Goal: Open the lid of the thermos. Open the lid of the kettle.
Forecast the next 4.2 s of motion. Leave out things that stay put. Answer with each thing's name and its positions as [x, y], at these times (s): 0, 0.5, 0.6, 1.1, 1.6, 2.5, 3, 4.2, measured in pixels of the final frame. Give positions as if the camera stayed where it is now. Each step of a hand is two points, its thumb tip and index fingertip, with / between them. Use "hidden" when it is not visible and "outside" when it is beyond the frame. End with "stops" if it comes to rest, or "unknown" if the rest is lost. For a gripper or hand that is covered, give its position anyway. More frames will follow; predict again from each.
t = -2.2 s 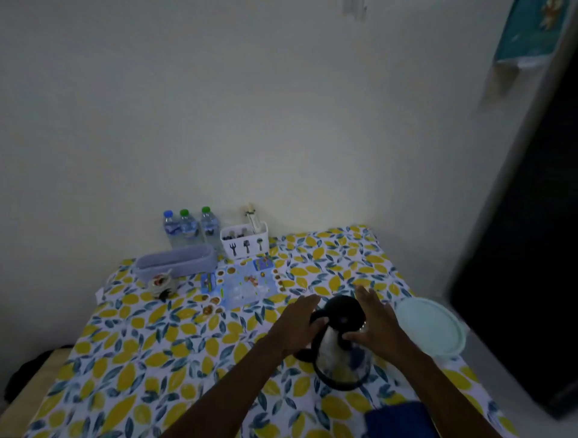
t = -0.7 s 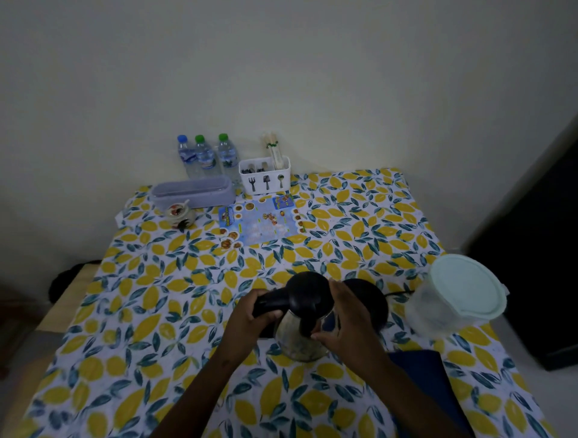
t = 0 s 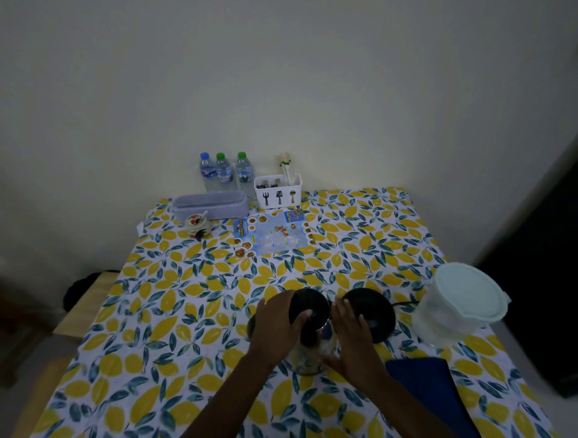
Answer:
clear plastic pitcher with mint lid: [458, 305] [458, 305] [458, 305] [458, 305] [458, 305] [458, 305] [462, 304] [416, 310]
left hand: [310, 307]/[300, 296] [314, 304]/[299, 285] [312, 302]/[299, 283] [269, 302]/[270, 286] [231, 317]/[229, 301] [451, 353]/[445, 318] [499, 327]/[474, 285] [458, 331]/[420, 277]
right hand: [316, 350]/[334, 301] [318, 351]/[331, 302] [318, 352]/[333, 302] [316, 350]/[335, 305] [314, 350]/[333, 304] [486, 387]/[504, 366] [513, 297]/[505, 296] [456, 285]/[461, 284]

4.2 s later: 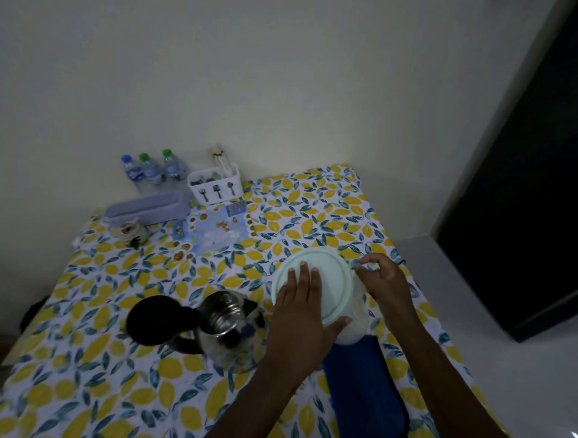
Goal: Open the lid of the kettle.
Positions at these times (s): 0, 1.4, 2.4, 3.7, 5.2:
clear plastic pitcher with mint lid: [325, 296] [272, 276] [276, 275] [297, 281] [378, 279]
left hand: [348, 317]/[313, 265] [247, 286]/[223, 267] [235, 299]/[220, 266] [305, 293]/[286, 260] [372, 300]/[369, 278]
right hand: [355, 266]/[359, 266] [238, 245]/[247, 241] [240, 243]/[250, 238] [317, 251]/[320, 256] [402, 294]/[413, 266]

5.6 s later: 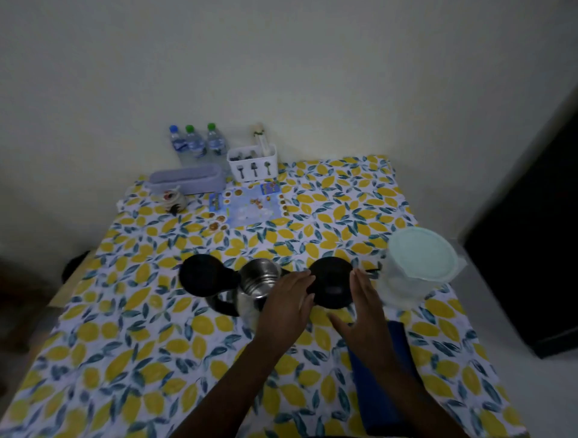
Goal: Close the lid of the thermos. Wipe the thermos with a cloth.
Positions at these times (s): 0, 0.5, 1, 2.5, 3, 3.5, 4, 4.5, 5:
steel electric kettle with black lid and handle: [255, 294] [262, 301] [267, 304] [260, 297] [260, 297] [265, 300] [262, 300] [256, 304] [264, 299]
dark blue cloth: [384, 384] hidden hidden [383, 371] [353, 338] [276, 283] [269, 281] [255, 278] [275, 276]
left hand: [312, 291]/[311, 274] [206, 280]/[187, 257] [260, 280]/[256, 243] [337, 339]/[338, 321] [313, 308]/[316, 294] [263, 288]/[245, 263] [257, 291]/[249, 272] [233, 289]/[230, 276] [239, 290]/[237, 271]
right hand: [328, 310]/[354, 271] [258, 314]/[287, 268] [271, 313]/[296, 271] [353, 368]/[369, 337] [354, 326]/[355, 307] [267, 260]/[259, 250] [270, 276]/[258, 259] [256, 289]/[242, 277] [263, 250]/[266, 261]

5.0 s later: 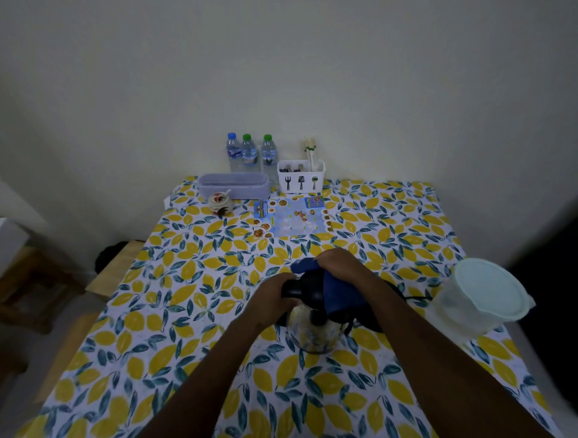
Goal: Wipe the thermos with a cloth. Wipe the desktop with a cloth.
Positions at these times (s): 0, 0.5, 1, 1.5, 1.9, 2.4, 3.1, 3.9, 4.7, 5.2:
steel electric kettle with black lid and handle: [314, 312] [315, 312] [314, 309] [315, 300] [318, 303] [316, 306] [311, 283] [304, 269] stops
dark blue cloth: [336, 291] [354, 314] [348, 327] [313, 317] [302, 322] [306, 334] [358, 342] [329, 331] [284, 330] [292, 340]
left hand: [301, 300]/[297, 281] [318, 298]/[308, 267] [312, 292]/[310, 268] [303, 284]/[309, 269] [302, 284]/[309, 269] [302, 284]/[308, 268] [293, 279]/[284, 273] [264, 327]/[260, 308] [266, 361]/[250, 330] [264, 366]/[252, 332]
right hand: [323, 263]/[324, 274] [351, 285]/[342, 289] [353, 310]/[349, 300] [300, 317]/[345, 307] [296, 314]/[340, 314] [296, 328]/[346, 329] [339, 352]/[365, 328] [305, 340]/[315, 321] [276, 338]/[278, 312] [287, 346]/[286, 323]

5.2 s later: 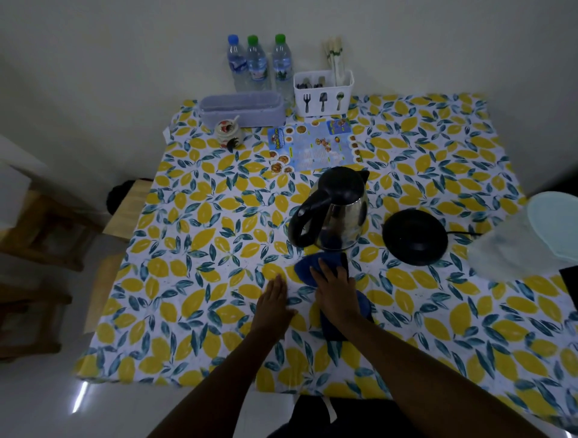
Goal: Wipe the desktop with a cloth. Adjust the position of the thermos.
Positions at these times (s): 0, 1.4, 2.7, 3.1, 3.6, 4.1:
steel electric kettle with black lid and handle: [337, 210] [337, 210] [334, 213] [368, 205] [428, 220] [426, 220]
dark blue cloth: [332, 292] [514, 349] [552, 301] stops
left hand: [296, 308]/[282, 276] [419, 336]/[416, 303] [324, 211]/[313, 213] [365, 197]/[354, 194] [429, 201]/[415, 197] [428, 201]/[417, 188]
right hand: [319, 289]/[316, 266] [446, 342]/[465, 317] [340, 214]/[342, 172] [380, 210]/[396, 163] [434, 228]/[463, 181] [439, 223]/[464, 184]

